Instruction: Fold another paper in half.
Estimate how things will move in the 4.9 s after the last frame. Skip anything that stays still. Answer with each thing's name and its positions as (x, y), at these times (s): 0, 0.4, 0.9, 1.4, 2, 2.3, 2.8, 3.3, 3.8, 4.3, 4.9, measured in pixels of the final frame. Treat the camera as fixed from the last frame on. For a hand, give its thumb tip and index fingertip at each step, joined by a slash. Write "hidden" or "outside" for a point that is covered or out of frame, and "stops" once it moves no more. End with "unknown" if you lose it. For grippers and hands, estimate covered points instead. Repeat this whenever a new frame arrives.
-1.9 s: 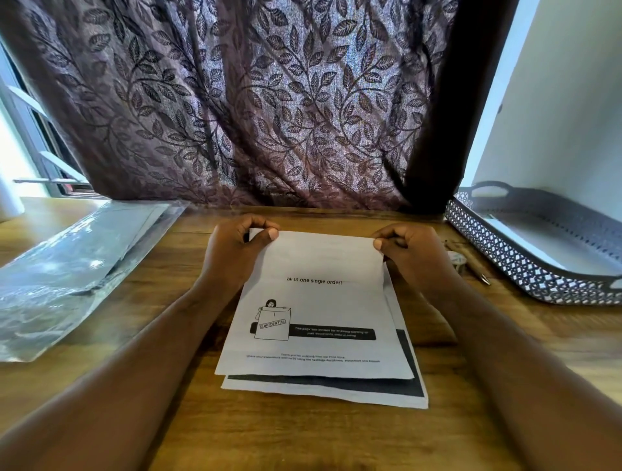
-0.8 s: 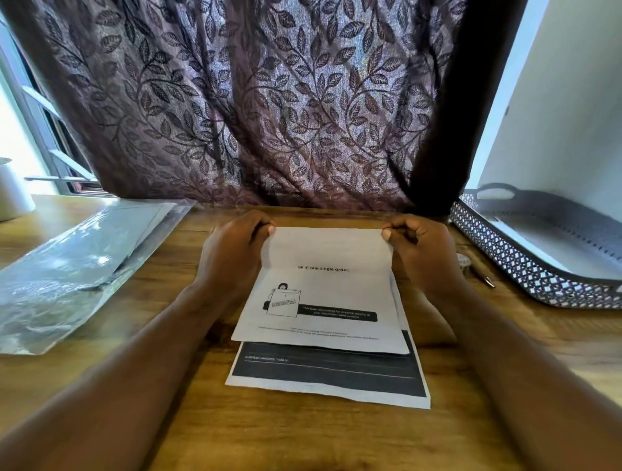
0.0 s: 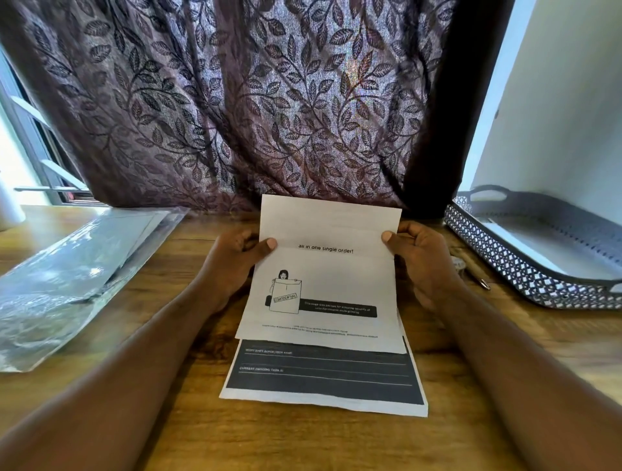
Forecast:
white printed paper sheet: (326, 274) (322, 275) (325, 283) (322, 282) (324, 286) (329, 288) (320, 282) (315, 276) (302, 283) (318, 271) (320, 258)
left hand: (274, 242)/(276, 239) (266, 241)/(271, 234) (249, 236)/(267, 238) (272, 246)/(272, 232) (292, 239)/(296, 234) (293, 243)/(299, 238) (270, 235)/(274, 230) (265, 224)/(271, 222) (312, 247)/(316, 246) (264, 230)/(264, 230) (260, 227)/(272, 236)
right hand: (385, 235)/(380, 228) (375, 246)/(371, 230) (380, 245)/(367, 245) (372, 249)/(371, 232) (332, 238)/(328, 239) (339, 242)/(341, 253) (371, 237)/(366, 243) (367, 237)/(373, 243) (338, 246)/(342, 246) (374, 231)/(379, 236) (375, 236)/(370, 226)

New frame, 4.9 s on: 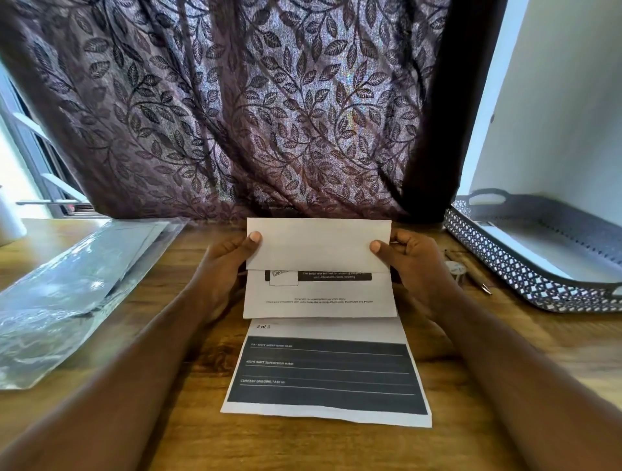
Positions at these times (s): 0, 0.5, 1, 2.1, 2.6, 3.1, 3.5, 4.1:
white printed paper sheet: (320, 266) (309, 233) (318, 240) (369, 230) (339, 232) (304, 218) (285, 225) (312, 223)
left hand: (260, 236)/(272, 245) (249, 242)/(261, 233) (251, 223)/(269, 230) (308, 248)/(308, 233) (289, 244)/(293, 234) (298, 241)/(299, 224) (303, 242)/(299, 224) (252, 221)/(264, 220)
right hand: (374, 243)/(369, 233) (374, 257)/(366, 235) (369, 245)/(363, 237) (350, 237)/(357, 216) (395, 221)/(384, 220) (358, 239)/(352, 231) (341, 243)/(334, 235) (364, 238)/(357, 228)

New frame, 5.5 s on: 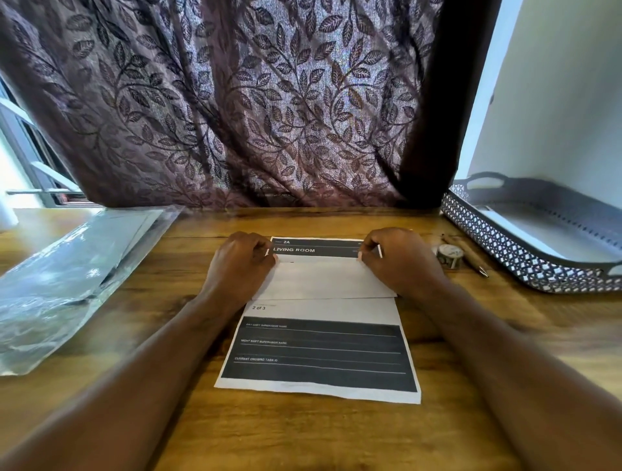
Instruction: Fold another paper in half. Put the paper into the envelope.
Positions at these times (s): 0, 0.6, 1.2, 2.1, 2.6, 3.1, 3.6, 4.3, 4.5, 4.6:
long white envelope: (80, 256) (80, 256) (80, 256) (80, 256) (67, 262) outside (27, 243) (281, 191) (288, 159) (308, 166)
left hand: (273, 254)/(266, 258) (204, 285)/(214, 276) outside outside outside outside outside (209, 152)/(229, 134) (250, 138)/(248, 133) (225, 161)/(240, 152)
right hand: (362, 249)/(363, 250) (242, 276)/(245, 273) outside outside outside outside outside (292, 118)/(284, 112) (262, 175)/(246, 171) (263, 185)/(240, 181)

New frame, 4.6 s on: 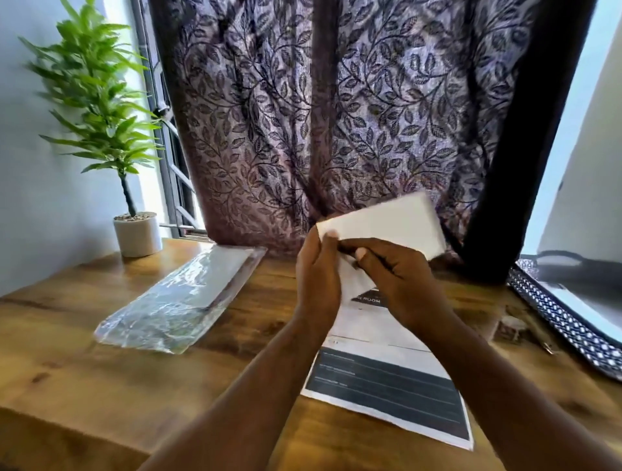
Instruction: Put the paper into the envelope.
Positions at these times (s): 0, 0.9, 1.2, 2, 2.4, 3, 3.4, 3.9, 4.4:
long white envelope: (384, 233) (362, 293) (363, 290) (353, 308) (342, 319) (339, 336) (338, 338) (331, 330) (326, 288)
left hand: (334, 231)/(344, 226) (306, 259)/(319, 253) (304, 260)/(313, 256) (302, 278)/(301, 287) (341, 282)/(341, 287) (359, 286)/(364, 284) (365, 287)/(369, 284) (362, 279)/(364, 280) (394, 324)/(386, 263)
right hand: (358, 250)/(342, 245) (419, 292)/(439, 269) (438, 295)/(437, 273) (422, 302)/(420, 281) (409, 300)/(410, 287) (409, 296)/(413, 285) (415, 294)/(415, 285) (389, 295)/(384, 304) (397, 286)/(378, 287)

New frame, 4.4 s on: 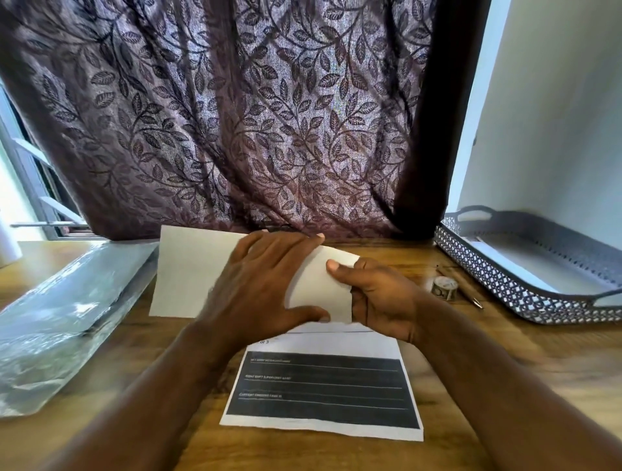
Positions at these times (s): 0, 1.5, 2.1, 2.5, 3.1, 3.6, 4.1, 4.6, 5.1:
white printed paper sheet: (335, 327) (329, 312) (373, 232) (358, 234) (345, 254) hidden hidden hidden hidden
long white envelope: (253, 277) (229, 279) (220, 273) (212, 277) (240, 283) (240, 282) (245, 284) (247, 280) (259, 282)
left hand: (330, 312)/(314, 240) (281, 307)/(263, 220) (279, 295)/(242, 213) (276, 302)/(243, 217) (304, 315)/(281, 223) (301, 303)/(273, 220) (297, 309)/(290, 229) (303, 306)/(282, 225) (318, 321)/(286, 224)
right hand: (329, 266)/(308, 270) (356, 325)/(366, 292) (418, 233)/(421, 226) (406, 228)/(408, 221) (362, 251)/(367, 243) (339, 251)/(326, 266) (312, 288)/(305, 281) (323, 273)/(313, 265) (319, 277)/(344, 235)

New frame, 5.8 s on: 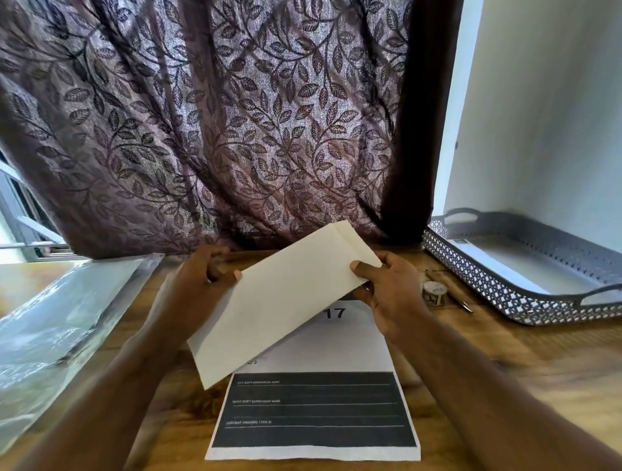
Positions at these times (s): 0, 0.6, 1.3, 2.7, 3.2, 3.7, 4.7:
long white envelope: (282, 299) (303, 368) (286, 383) (294, 367) (305, 345) (316, 324) (317, 353)
left hand: (239, 268)/(227, 249) (287, 297)/(285, 280) (285, 301)/(286, 300) (281, 289)/(285, 296) unknown
right hand: (351, 266)/(357, 256) (330, 286)/(320, 280) (315, 295)/(313, 292) (338, 285)/(331, 286) (344, 254)/(328, 254) (342, 281)/(336, 280) (415, 280)/(411, 285)

